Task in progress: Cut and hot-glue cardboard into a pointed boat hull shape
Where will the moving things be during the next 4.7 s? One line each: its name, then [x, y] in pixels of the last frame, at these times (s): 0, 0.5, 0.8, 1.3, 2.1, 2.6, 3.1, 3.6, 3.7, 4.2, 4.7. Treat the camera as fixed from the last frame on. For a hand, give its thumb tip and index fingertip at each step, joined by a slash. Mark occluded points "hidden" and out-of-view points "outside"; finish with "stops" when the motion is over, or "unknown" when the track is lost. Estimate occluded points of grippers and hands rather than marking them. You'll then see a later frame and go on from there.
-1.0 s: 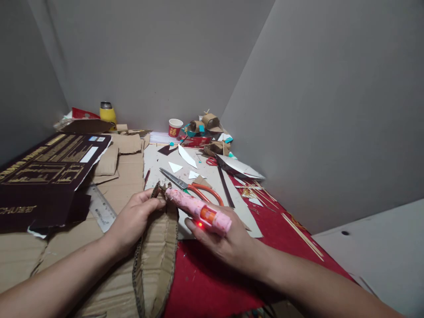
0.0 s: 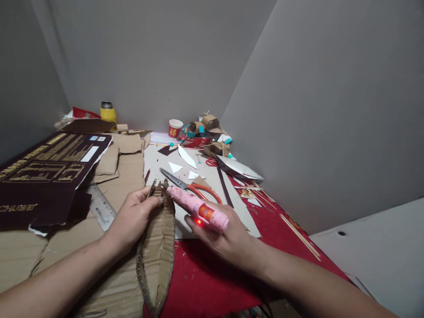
pink hot glue gun: [198, 208] [198, 212] [225, 194] [208, 198] [219, 202] stops
left hand: [168, 199]/[174, 193] [167, 200]/[173, 195] [164, 198]/[169, 193] [166, 201]/[172, 195] [174, 199]/[176, 186] [161, 193]/[161, 191] [160, 195]/[162, 192] [159, 193]/[162, 190] [159, 193]/[162, 191] stops
right hand: [187, 219]/[175, 209] [187, 223]/[172, 211] [208, 203]/[200, 192] [213, 199]/[212, 192] [163, 203]/[159, 200] [166, 201]/[163, 199] [165, 202]/[159, 199] [166, 202]/[159, 199] [165, 202]/[158, 199] [164, 203]/[159, 202] [163, 203]/[157, 204]

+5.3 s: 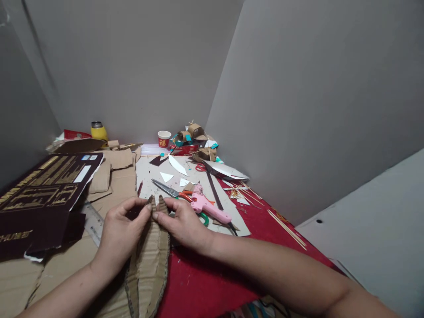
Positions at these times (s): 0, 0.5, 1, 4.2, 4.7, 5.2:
brown cardboard boat hull: [149, 263] [146, 256] [155, 249] [165, 239] stops
left hand: [152, 206]/[152, 206] [151, 205]/[149, 205] [154, 203]/[145, 200] unknown
right hand: [152, 214]/[150, 217] [152, 215]/[155, 218] [198, 156]/[198, 163] unknown

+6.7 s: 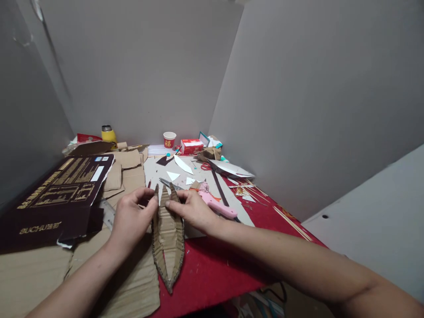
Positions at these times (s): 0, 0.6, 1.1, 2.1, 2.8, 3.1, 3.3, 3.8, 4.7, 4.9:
left hand: [158, 196]/[160, 196] [159, 196]/[159, 194] [159, 197]/[161, 195] [159, 195]/[160, 196] [162, 192]/[158, 187] [162, 193]/[158, 187] [161, 194]/[159, 192] [161, 195]/[160, 195] [163, 195]/[162, 194] [164, 195]/[161, 191]

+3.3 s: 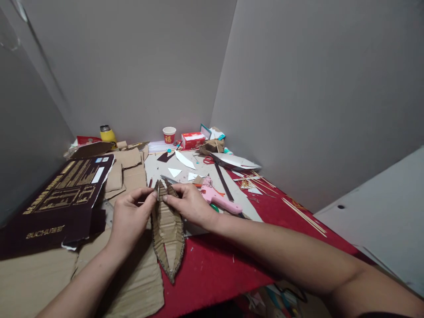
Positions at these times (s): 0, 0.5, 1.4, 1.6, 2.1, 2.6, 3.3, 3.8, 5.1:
brown cardboard boat hull: [168, 230] [168, 234] [168, 234] [169, 236] [169, 234] [167, 235] stops
left hand: [159, 194]/[158, 191] [159, 194]/[159, 194] [161, 195]/[161, 193] [163, 194]/[160, 190] [163, 192]/[168, 192] [161, 193]/[168, 189] stops

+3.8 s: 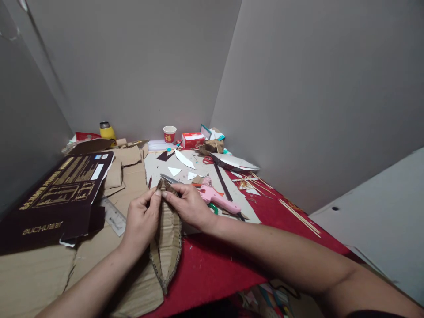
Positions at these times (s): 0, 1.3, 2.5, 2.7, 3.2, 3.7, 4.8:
brown cardboard boat hull: [166, 237] [166, 235] [167, 239] [167, 238] [168, 233] [169, 235] [159, 232]
left hand: [163, 191]/[170, 189] [164, 192]/[169, 186] [161, 192]/[162, 194] [162, 191]/[160, 190] [162, 188]/[161, 187] [162, 192]/[167, 190] [160, 194]/[161, 190]
right hand: [163, 192]/[162, 202] [165, 192]/[163, 196] [165, 193]/[163, 199] [165, 193]/[164, 198] [167, 191]/[163, 195] [167, 192]/[163, 197] [176, 191]/[179, 195]

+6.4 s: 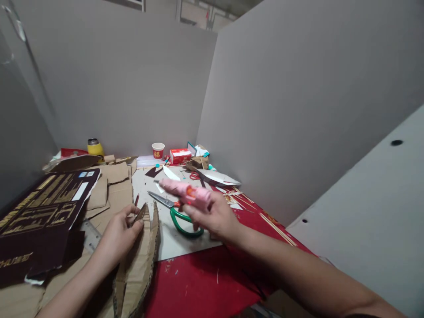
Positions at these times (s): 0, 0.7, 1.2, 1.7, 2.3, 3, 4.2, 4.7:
brown cardboard boat hull: [138, 261] [140, 268] [141, 268] [141, 267] [138, 258] [143, 261] [150, 262] [152, 264]
pink hot glue gun: [187, 193] [175, 220] [173, 220] [173, 220] [186, 198] [187, 206] stops
left hand: [146, 221]/[143, 217] [145, 223]/[146, 219] [145, 224]/[147, 220] [145, 224]/[148, 220] [144, 218]/[142, 215] [148, 214]/[144, 210] [142, 211]/[144, 205] [143, 212]/[144, 208]
right hand: [177, 214]/[185, 215] [171, 234]/[168, 234] [169, 231]/[163, 232] [168, 233]/[164, 235] [179, 207]/[182, 208] [171, 209]/[168, 211] [149, 220]/[146, 220] [151, 219]/[148, 223]

